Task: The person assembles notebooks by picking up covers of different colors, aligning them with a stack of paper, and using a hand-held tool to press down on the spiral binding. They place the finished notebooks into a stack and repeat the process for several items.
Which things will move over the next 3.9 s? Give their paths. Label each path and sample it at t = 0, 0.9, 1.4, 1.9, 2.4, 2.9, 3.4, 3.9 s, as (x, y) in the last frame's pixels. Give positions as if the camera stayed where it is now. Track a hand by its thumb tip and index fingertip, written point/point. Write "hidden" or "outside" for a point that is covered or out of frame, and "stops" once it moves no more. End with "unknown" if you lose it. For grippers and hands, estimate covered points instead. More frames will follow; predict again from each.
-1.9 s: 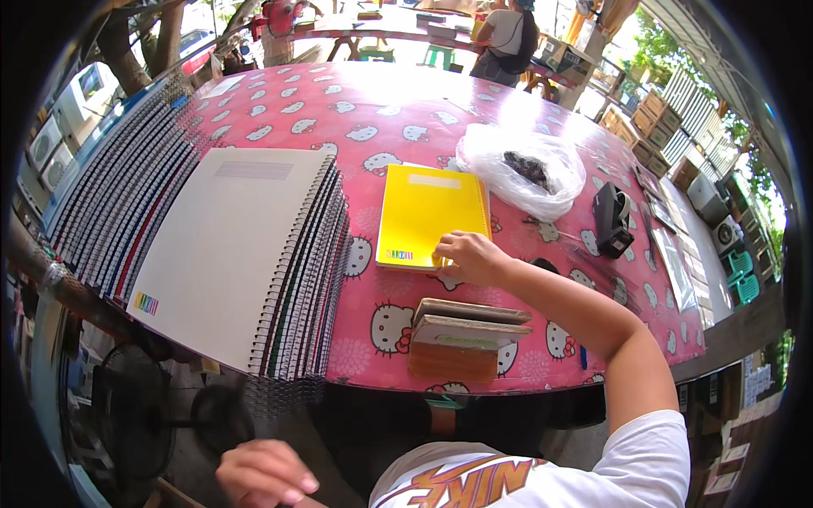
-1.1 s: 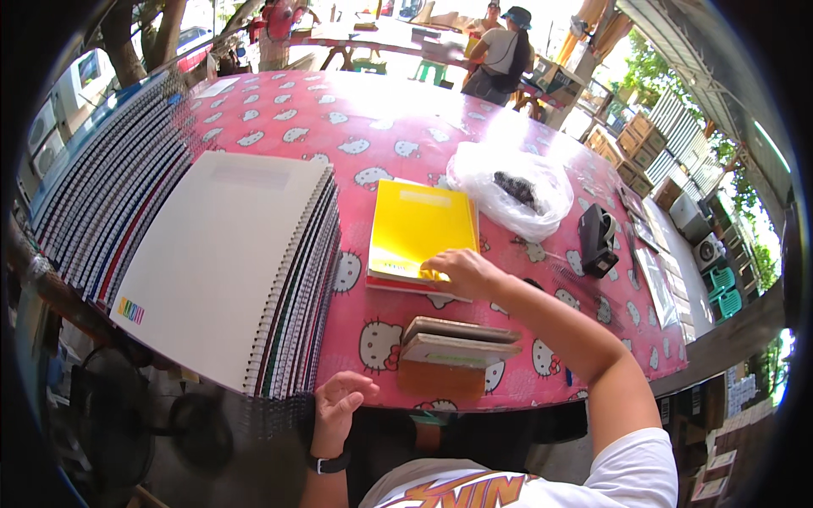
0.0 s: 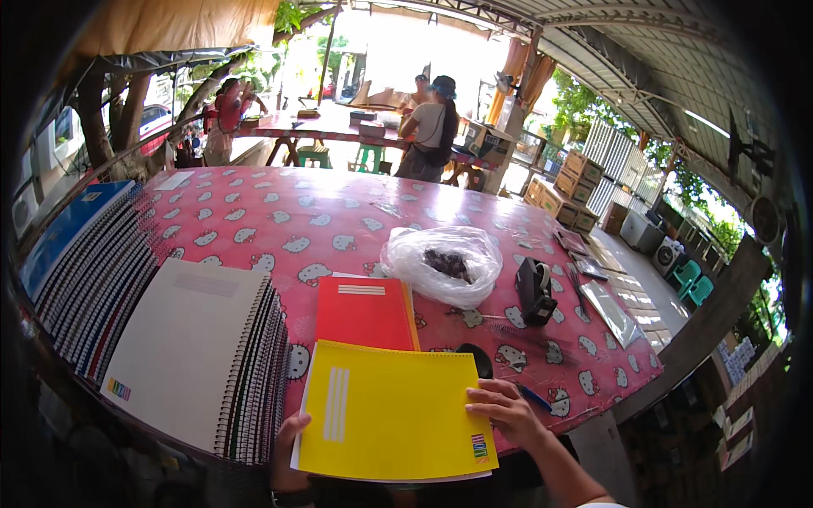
yellow notebook: (394, 413) (452, 400) (457, 369) (405, 422) (388, 388) (388, 396) (379, 400) (403, 385)
black spiral coil: hidden hidden hidden hidden hidden (536, 345) (543, 364) (524, 369)
left hand: (301, 415)/(326, 402) (364, 404)/(347, 378) (371, 369)/(357, 361) (297, 371)/(308, 369) (308, 395)/(296, 376) (289, 356)/(280, 332) (282, 353)/(286, 367) (485, 396)/(458, 362)
right hand: (486, 414)/(471, 405) (489, 402)/(484, 387) (479, 401)/(480, 393) (483, 391)/(471, 388) (440, 423)/(443, 405) (516, 358)/(517, 345) (520, 363)/(518, 346) (512, 372)/(509, 366)

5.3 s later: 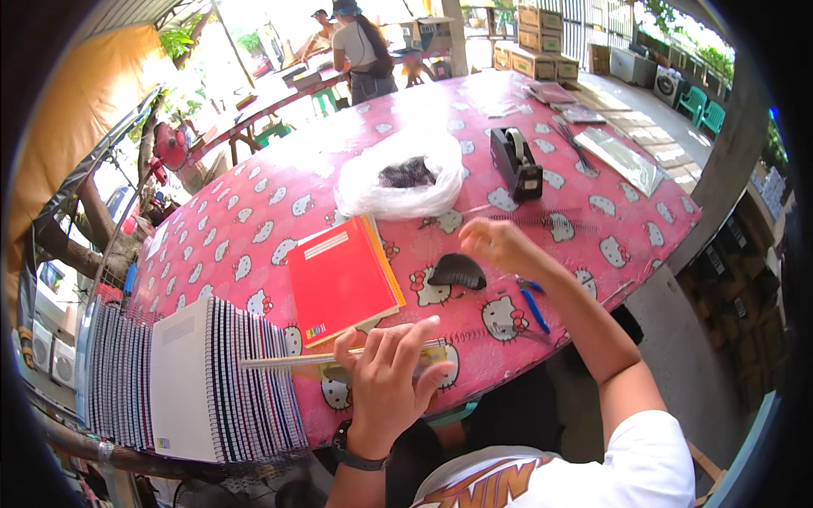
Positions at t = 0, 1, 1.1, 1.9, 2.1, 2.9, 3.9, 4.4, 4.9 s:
yellow notebook: (343, 361) (307, 366) (314, 363) (318, 363) (319, 364) (354, 356) (340, 365) (352, 360) (352, 360)
black hand-held binding tool: (457, 272) (474, 262) (583, 309) (431, 316) (413, 326) (396, 306) (361, 313) (337, 331) (329, 324)
black spiral coil: (483, 335) (495, 343) (492, 342) (468, 335) (470, 337) (444, 335) (407, 345) (402, 344) (385, 344)
left hand: (438, 350)/(434, 342) (439, 349)/(427, 337) (448, 343)/(436, 332) (418, 350)/(393, 347) (415, 351)/(392, 348) (383, 352)/(356, 346) (327, 357)/(261, 350) (289, 368)/(263, 350) (292, 369)/(263, 350)
right hand: (467, 257)/(461, 243) (476, 275)/(466, 263) (508, 302)/(520, 291) (438, 314)/(432, 309) (457, 307)/(426, 318) (405, 305)/(402, 295) (367, 320)/(371, 309) (358, 323)/(343, 325) (349, 323)/(335, 314)

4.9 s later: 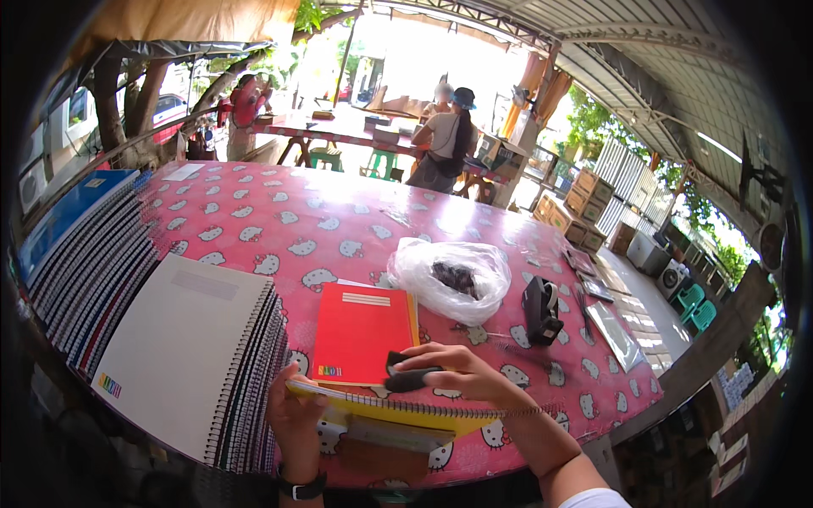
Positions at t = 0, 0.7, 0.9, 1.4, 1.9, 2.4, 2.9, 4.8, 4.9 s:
yellow notebook: (391, 414) (386, 417) (387, 418) (377, 416) (403, 410) (431, 433) (440, 437) (158, 351) (156, 353)
black hand-held binding tool: (412, 376) (387, 392) (390, 390) (382, 367) (449, 364) hidden hidden (467, 393) (467, 393)
black spiral coil: (442, 411) (422, 421) (423, 420) (400, 407) (409, 392) (454, 417) (458, 430) hidden hidden
left hand: (324, 397)/(291, 362) (316, 388)/(294, 360) (316, 388)/(296, 359) (314, 381)/(298, 352) (340, 393)/(322, 371) (425, 416)/(417, 397) (431, 421)/(428, 416) (92, 382)/(81, 362) (91, 383)/(83, 363)
right hand: (426, 383)/(401, 368) (413, 398)/(374, 382) (413, 391)/(368, 386) (391, 393)/(364, 374) (457, 365)/(455, 336) (440, 431)/(445, 402) (440, 445)/(449, 422) (245, 285)/(251, 270) (247, 279)/(251, 269)

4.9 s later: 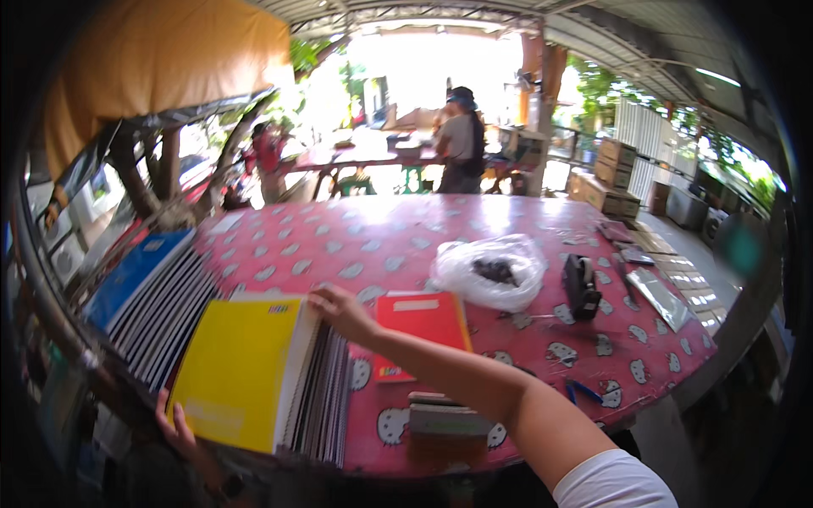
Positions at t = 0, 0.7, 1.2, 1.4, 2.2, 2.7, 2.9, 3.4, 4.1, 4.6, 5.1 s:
yellow notebook: (241, 371) (257, 370) (265, 366) (254, 373) (255, 375) (247, 369) (268, 365) (268, 357) stops
red notebook: (418, 328) (418, 328) (418, 328) (418, 328) (418, 328) (418, 328) (418, 328) (418, 328) (426, 336) (433, 311) (510, 321)
black spiral coil: hidden (203, 352) (215, 341) (206, 354) (207, 354) (202, 341) (219, 332) hidden hidden hidden hidden
left hand: (178, 405)/(169, 391) (175, 410)/(164, 394) (189, 406)/(186, 398) (192, 407)/(188, 400) (189, 410)/(189, 401) (177, 395)/(183, 383) (184, 391)/(192, 376) (184, 492)/(175, 453) (382, 377)/(368, 364) (403, 346)/(399, 331) (418, 383)/(357, 341)
right hand: (314, 302)/(316, 294) (321, 298)/(320, 294) (239, 284)/(244, 282) (228, 290)/(237, 286) (223, 294)/(233, 287) (315, 282)/(319, 293) (330, 284)/(330, 291) (448, 302)/(453, 304) (456, 346)/(459, 339) (471, 329)/(465, 334) (564, 311)/(551, 292)

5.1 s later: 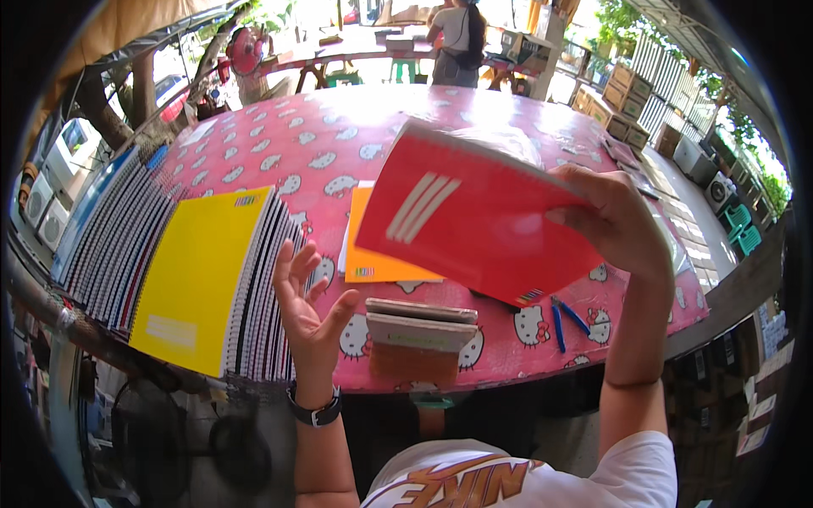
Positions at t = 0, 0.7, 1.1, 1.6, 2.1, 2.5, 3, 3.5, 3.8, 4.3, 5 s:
red notebook: (476, 218) (364, 313) (428, 277) (379, 316) (374, 315) (413, 302) (392, 298) stops
black spiral coil: (571, 248) (571, 248) (571, 248) (571, 248) (571, 248) (567, 249) (570, 262) (576, 291) (595, 283) stops
left hand: (358, 293)/(288, 243) (351, 316)/(348, 304) (339, 292)/(330, 264) (306, 312)/(269, 271) (278, 285)/(254, 267) (474, 312)/(459, 263) (491, 305)/(477, 281) (479, 307)/(485, 292) (479, 309)/(481, 297) (478, 310)/(478, 303) (477, 310)/(475, 308)
right hand: (548, 215)/(534, 187) (500, 302)/(480, 288) (560, 286)/(560, 252) (474, 340)/(459, 310) (553, 255)/(567, 242) (545, 247)/(550, 241) (538, 287)/(529, 253) (516, 301)/(516, 290) (510, 299)/(510, 295) (510, 314)/(510, 302) (514, 314)/(513, 303)

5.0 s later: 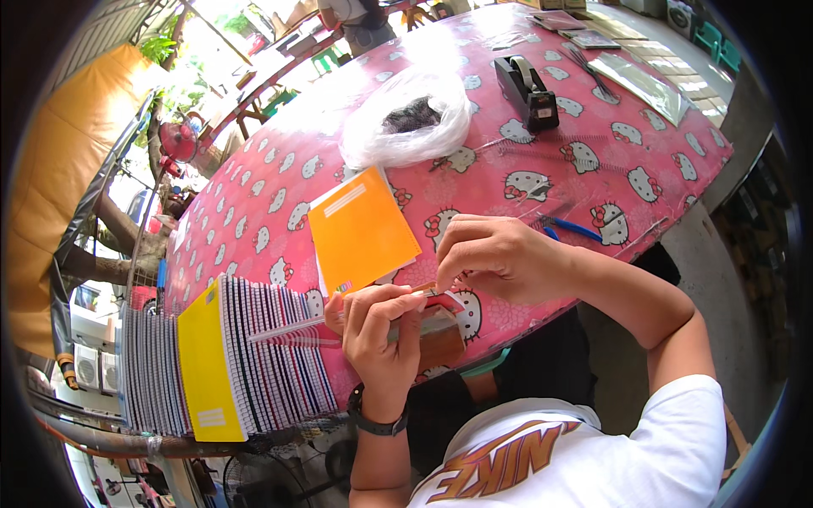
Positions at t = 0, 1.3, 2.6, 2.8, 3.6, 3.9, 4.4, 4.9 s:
red notebook: (346, 325) (317, 334) (326, 329) (325, 327) (326, 328) (331, 320) (348, 319) (341, 321)
black hand-held binding tool: hidden (474, 229) (510, 243) (512, 246) (475, 245) (476, 238) (457, 245) (450, 246)
black spiral coil: (527, 224) (496, 283) (478, 301) (484, 293) (447, 266) (453, 250) (506, 275) (491, 268)
left hand: (421, 299)/(413, 301) (455, 290)/(444, 283) (452, 289)/(439, 269) (447, 285)/(436, 274) (434, 279)/(425, 274) (414, 286)/(400, 281) (440, 292)/(411, 289) (432, 288)/(404, 282)
right hand: (460, 289)/(443, 285) (501, 230)/(493, 221) (499, 259)/(507, 218) (513, 276)/(502, 228) (495, 240)/(455, 228) (469, 239)/(452, 235) (486, 237)/(445, 249) (459, 236)/(442, 244)

